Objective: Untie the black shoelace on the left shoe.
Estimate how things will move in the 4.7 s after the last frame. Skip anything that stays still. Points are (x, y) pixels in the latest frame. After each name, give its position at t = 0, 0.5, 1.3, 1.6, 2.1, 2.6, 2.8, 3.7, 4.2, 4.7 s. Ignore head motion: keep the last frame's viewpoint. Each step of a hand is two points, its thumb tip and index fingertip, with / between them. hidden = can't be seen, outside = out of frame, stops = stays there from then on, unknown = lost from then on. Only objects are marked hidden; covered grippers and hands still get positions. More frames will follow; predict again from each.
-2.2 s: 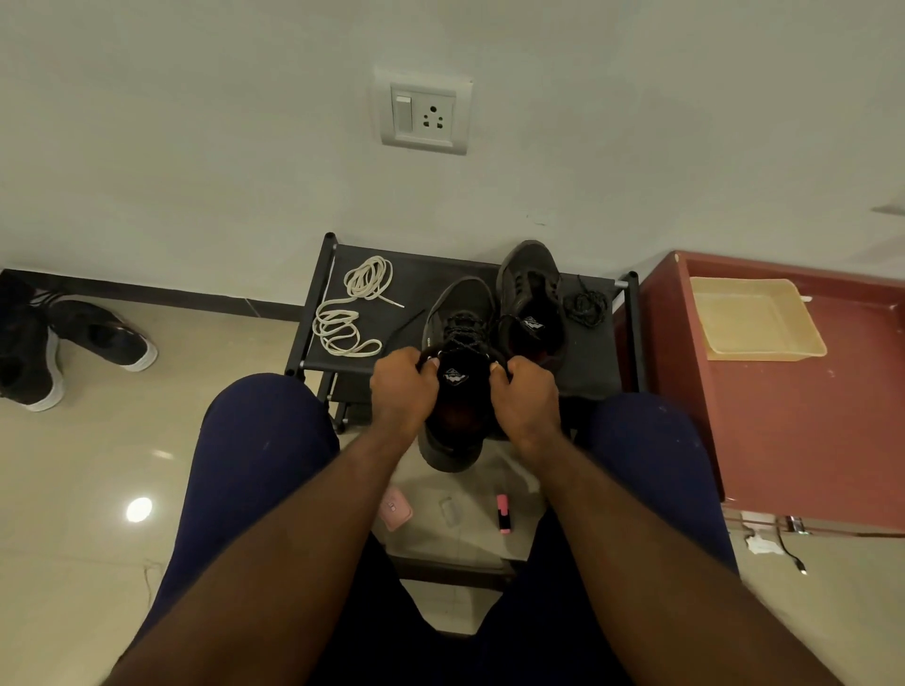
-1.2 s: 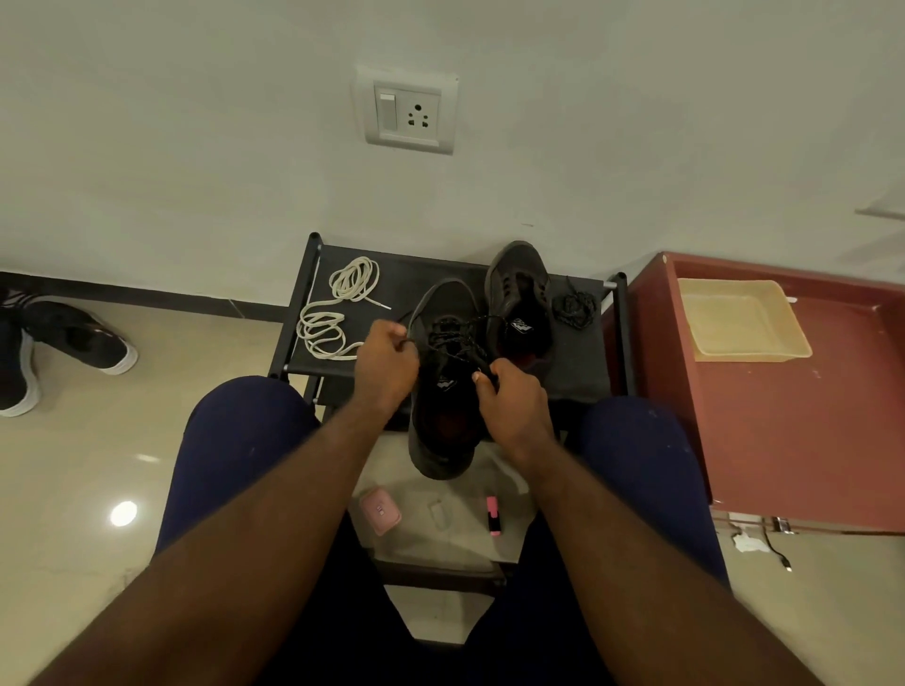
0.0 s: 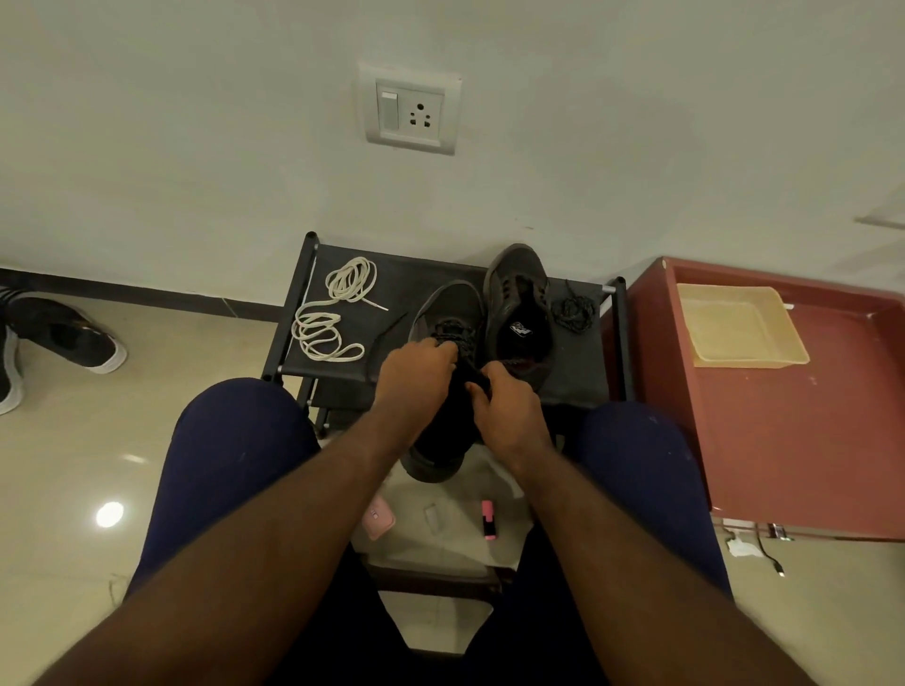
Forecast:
black shoelace: (452, 337) (422, 339) (443, 339) (447, 337) (447, 337) (442, 332) (443, 339) stops
left hand: (452, 357)/(447, 351) (354, 321)/(357, 321) (404, 332)/(412, 333) (396, 345)/(372, 313) (416, 356)/(409, 373) (421, 367)/(420, 372) (413, 364)/(413, 371) (422, 367)/(418, 372) (426, 370)/(422, 370) (427, 371)/(418, 379)
right hand: (469, 382)/(480, 388) (469, 378)/(478, 385) (478, 379)/(488, 385) (469, 378)/(481, 382) (483, 371)/(492, 388) (434, 361)/(438, 358) (466, 345)/(470, 358) (481, 333)/(476, 340) (441, 372)/(445, 357) (478, 335)/(477, 346)

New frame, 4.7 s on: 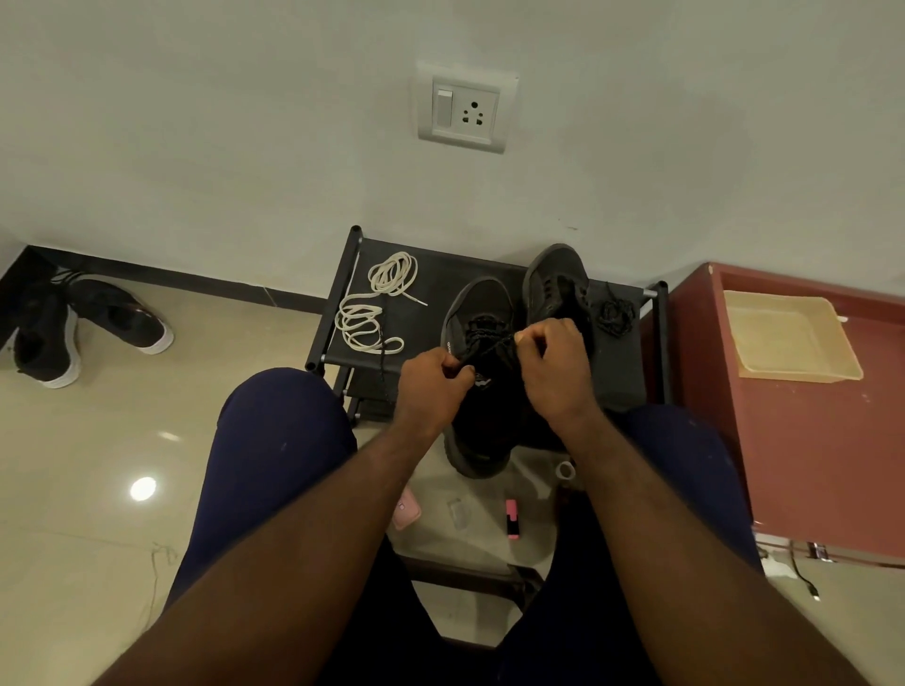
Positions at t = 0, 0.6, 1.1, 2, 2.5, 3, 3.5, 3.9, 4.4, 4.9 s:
black shoelace: (491, 337) (492, 337) (485, 328) (485, 328) (485, 328) (483, 334) (472, 328) (477, 326) (472, 324) (478, 334)
left hand: (468, 366)/(459, 373) (480, 377)/(472, 346) (470, 370)/(470, 337) (492, 366)/(465, 360) (470, 351)/(467, 347) (488, 335)/(487, 329) (478, 336)/(483, 334) (476, 340)/(475, 337) (473, 340)/(470, 333) (470, 343)/(475, 311)
right hand: (522, 333)/(520, 344) (530, 352)/(529, 334) (504, 361)/(503, 364) (514, 344)/(515, 320) (481, 373)/(498, 351) (483, 390)/(485, 374) (501, 390)/(496, 375) (500, 394)/(498, 382) (503, 391)/(498, 379) (498, 399)/(499, 381)

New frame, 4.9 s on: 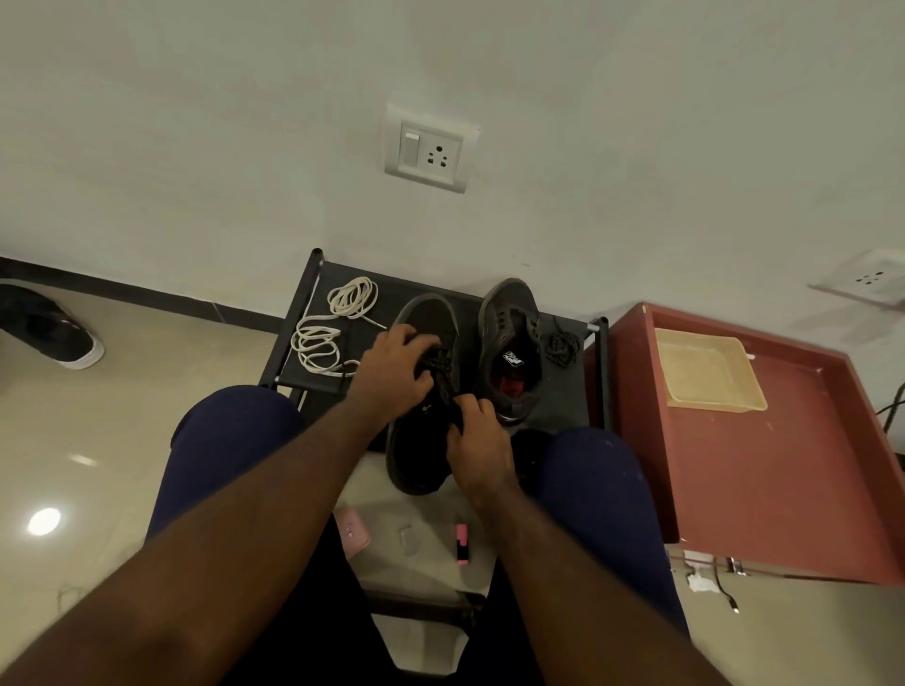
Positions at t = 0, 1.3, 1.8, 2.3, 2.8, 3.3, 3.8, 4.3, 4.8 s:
left hand: (427, 370)/(433, 339) (388, 345)/(391, 340) (394, 357)/(391, 319) (408, 350)/(414, 355) (379, 342)/(365, 327) (411, 390)/(400, 397) (411, 406)/(414, 374) stops
right hand: (452, 425)/(454, 407) (452, 421)/(455, 407) (452, 423)/(456, 410) (454, 426)/(457, 412) (454, 420)/(463, 406) (465, 415)/(470, 412) (445, 366)/(439, 355) (478, 355)/(473, 349) (442, 353)/(443, 359)

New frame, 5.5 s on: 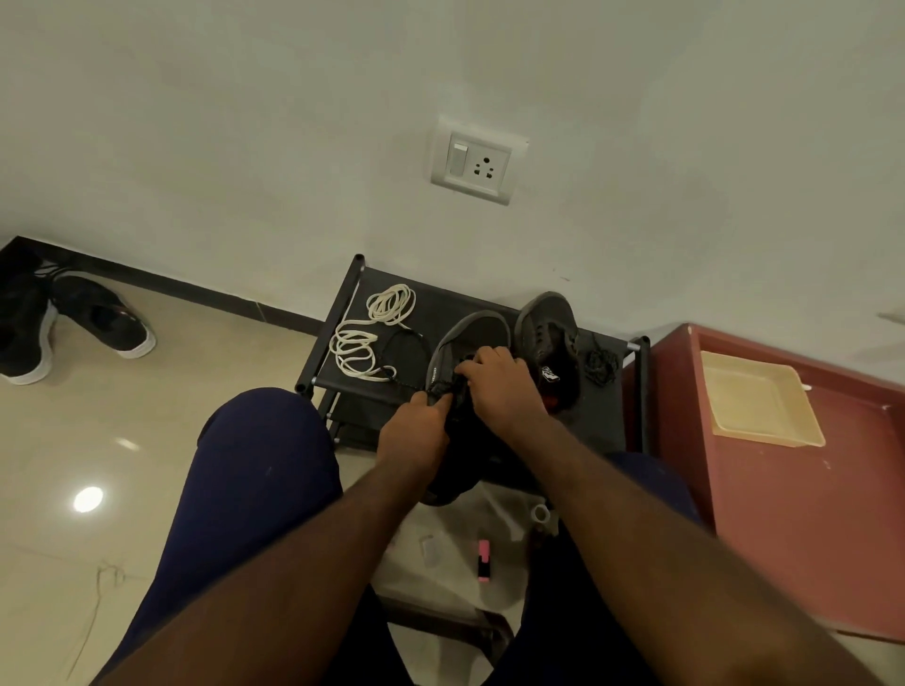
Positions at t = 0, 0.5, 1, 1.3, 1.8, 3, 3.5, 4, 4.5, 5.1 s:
black shoelace: (464, 366) (489, 365) (471, 372) (488, 361) (469, 372) (469, 363) (481, 371) (479, 374) (474, 369) (460, 366)
left hand: (443, 418)/(450, 387) (441, 422)/(451, 383) (440, 423)/(451, 385) (440, 424)/(450, 386) (442, 423)/(452, 386) (428, 425)/(434, 424) (473, 373)/(477, 358) (467, 370)/(467, 369) (464, 371)/(467, 349) (427, 346)/(435, 346)
right hand: (470, 376)/(459, 364) (542, 344)/(538, 329) (479, 377)/(480, 378) (525, 337)/(519, 333) (473, 384)/(484, 377) (489, 413)/(499, 410) (478, 419)/(489, 417) (481, 419)/(489, 423) stops

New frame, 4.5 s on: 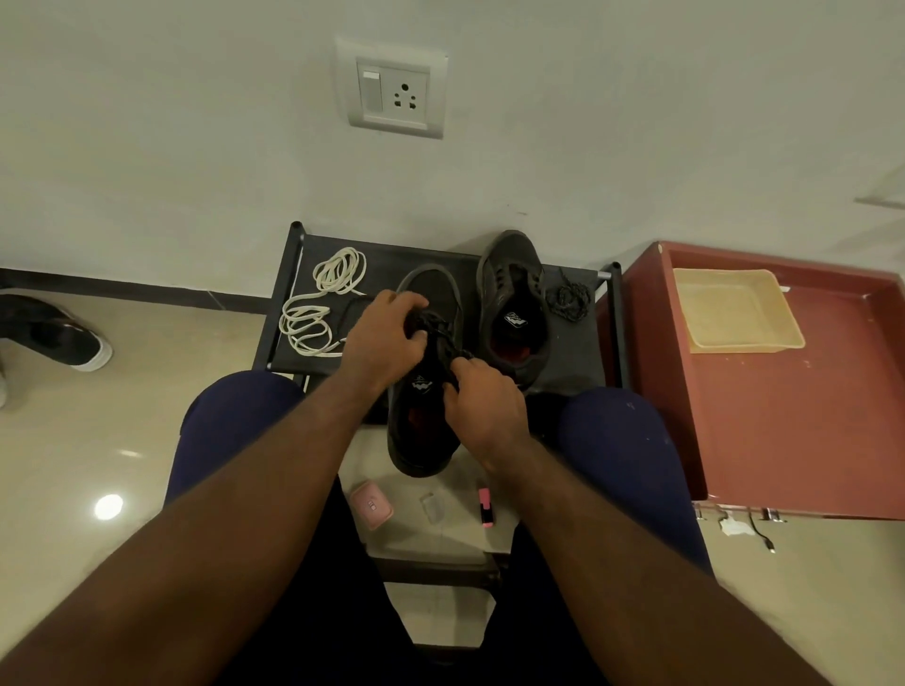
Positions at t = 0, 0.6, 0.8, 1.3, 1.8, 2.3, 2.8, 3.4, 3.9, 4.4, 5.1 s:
black shoelace: (433, 327) (418, 327) (429, 322) (410, 324) (434, 333) (416, 328) (432, 332) (431, 328) (432, 333) (377, 314) (386, 320)
left hand: (422, 331)/(422, 307) (379, 310)/(386, 309) (428, 321)/(427, 301) (361, 304)/(365, 293) (437, 340)/(432, 331) (374, 310)/(378, 304) (428, 338)/(423, 334) (424, 323)/(420, 295) (425, 337)/(425, 324) (332, 302)/(334, 289) (411, 377)/(392, 385)

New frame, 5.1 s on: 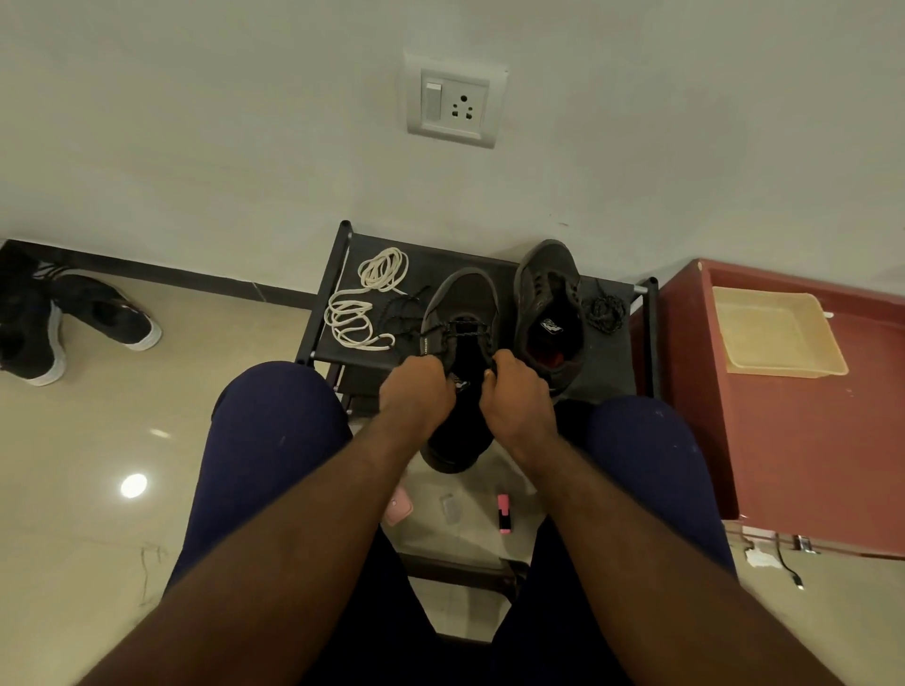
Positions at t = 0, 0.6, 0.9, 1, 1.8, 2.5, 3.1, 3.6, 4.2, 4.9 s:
black shoelace: (428, 317) (445, 330) (436, 329) (443, 330) (443, 331) (439, 332) (446, 329) (437, 335) (442, 332) (506, 326)
left hand: (449, 374)/(429, 380) (439, 387)/(429, 390) (442, 397)/(432, 391) (440, 400)/(430, 392) (440, 385)/(433, 356) (444, 385)/(442, 356) (455, 389)/(437, 387) (447, 395)/(437, 392) stops
right hand: (489, 369)/(494, 372) (468, 339)/(477, 334) (458, 335)/(465, 339) (472, 319)/(479, 329) (463, 329)/(469, 334) (471, 348)/(457, 329) (501, 313)/(503, 285) (466, 326)/(465, 329) (462, 337)/(468, 323) (541, 262)/(531, 268)

